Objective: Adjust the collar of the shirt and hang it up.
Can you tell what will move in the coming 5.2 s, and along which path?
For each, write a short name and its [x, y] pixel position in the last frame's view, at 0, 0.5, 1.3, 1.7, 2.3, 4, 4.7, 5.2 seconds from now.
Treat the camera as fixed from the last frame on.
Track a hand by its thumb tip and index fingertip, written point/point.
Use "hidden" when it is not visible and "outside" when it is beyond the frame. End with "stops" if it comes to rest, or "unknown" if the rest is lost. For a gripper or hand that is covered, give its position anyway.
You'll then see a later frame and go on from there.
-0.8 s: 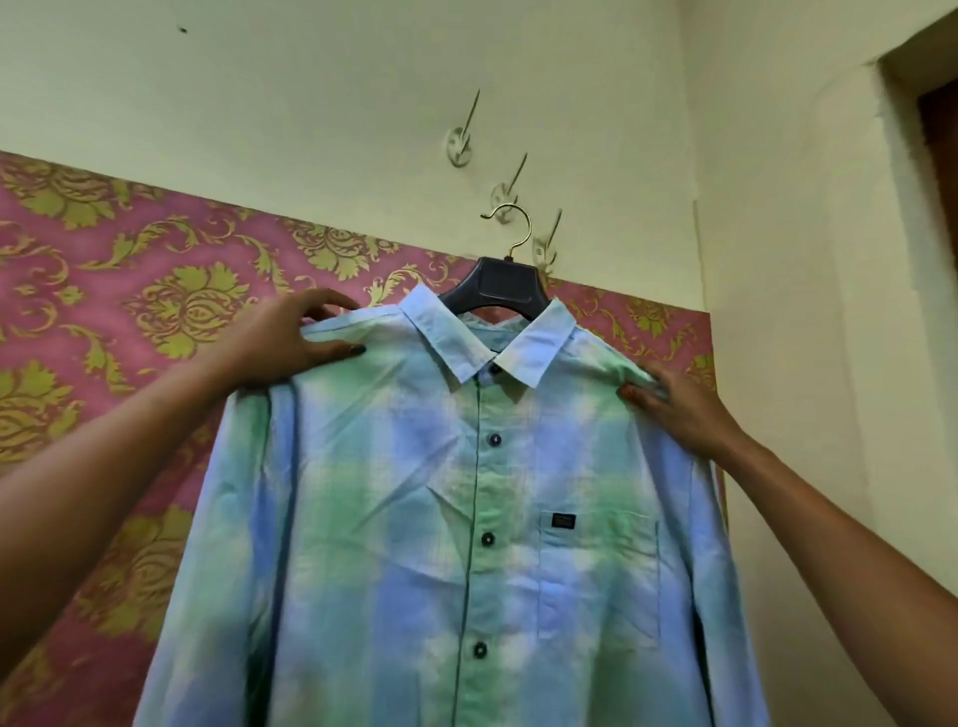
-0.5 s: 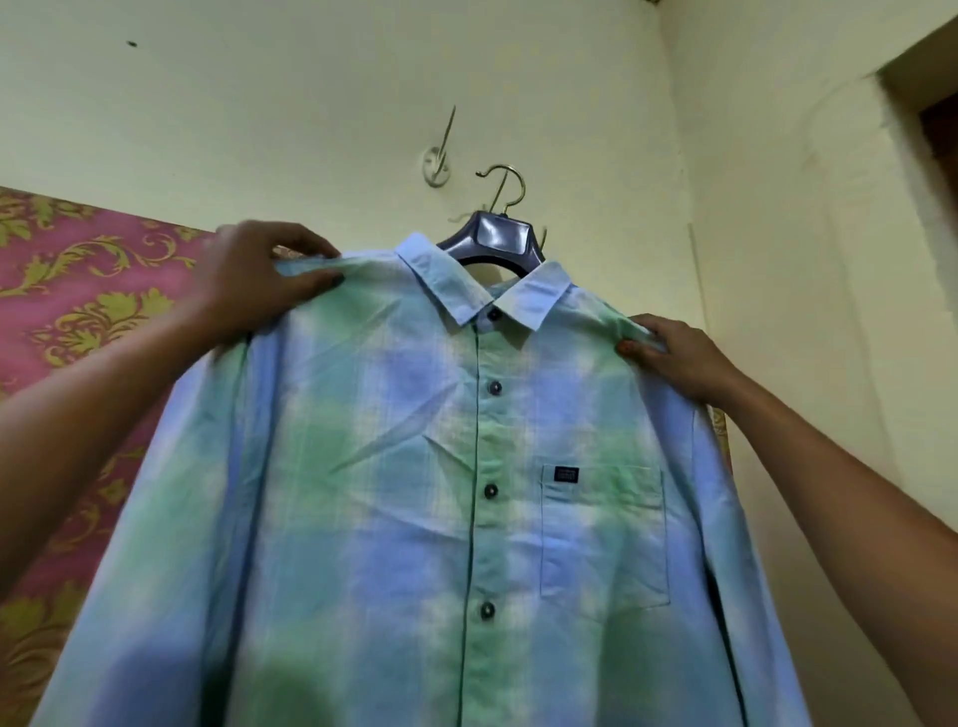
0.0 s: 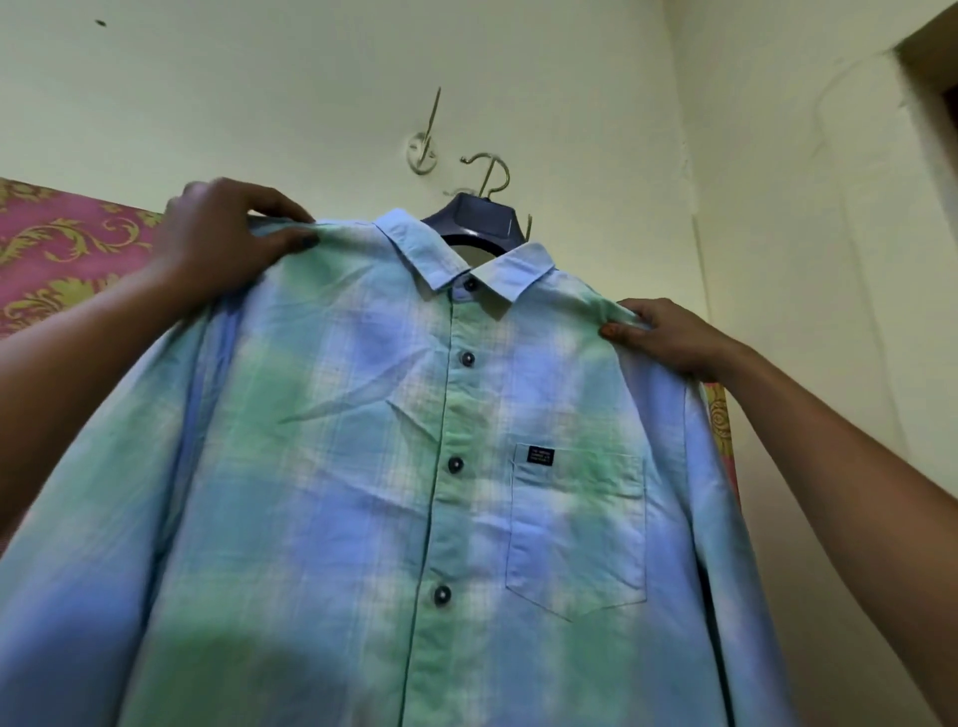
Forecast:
blue and green plaid shirt: [445, 502] [450, 533] [443, 642] [443, 642] [434, 598] [445, 578] [452, 692] [452, 692]
black plastic hanger: [479, 217] [471, 251] [472, 253] [472, 253] [475, 246] [477, 267] [479, 278] [479, 278]
left hand: [320, 229]/[310, 211] [321, 257]/[309, 243] [338, 492]/[330, 352] [346, 522]/[324, 387] [230, 260]/[230, 254] [233, 248]/[233, 301] [352, 397]/[298, 288] [348, 581]/[328, 442]
right hand: [598, 327]/[601, 335] [580, 361]/[582, 357] [545, 426]/[585, 350] [548, 434]/[590, 358] [605, 359]/[611, 360] [600, 377]/[599, 394] [582, 400]/[624, 357] [556, 495]/[588, 408]

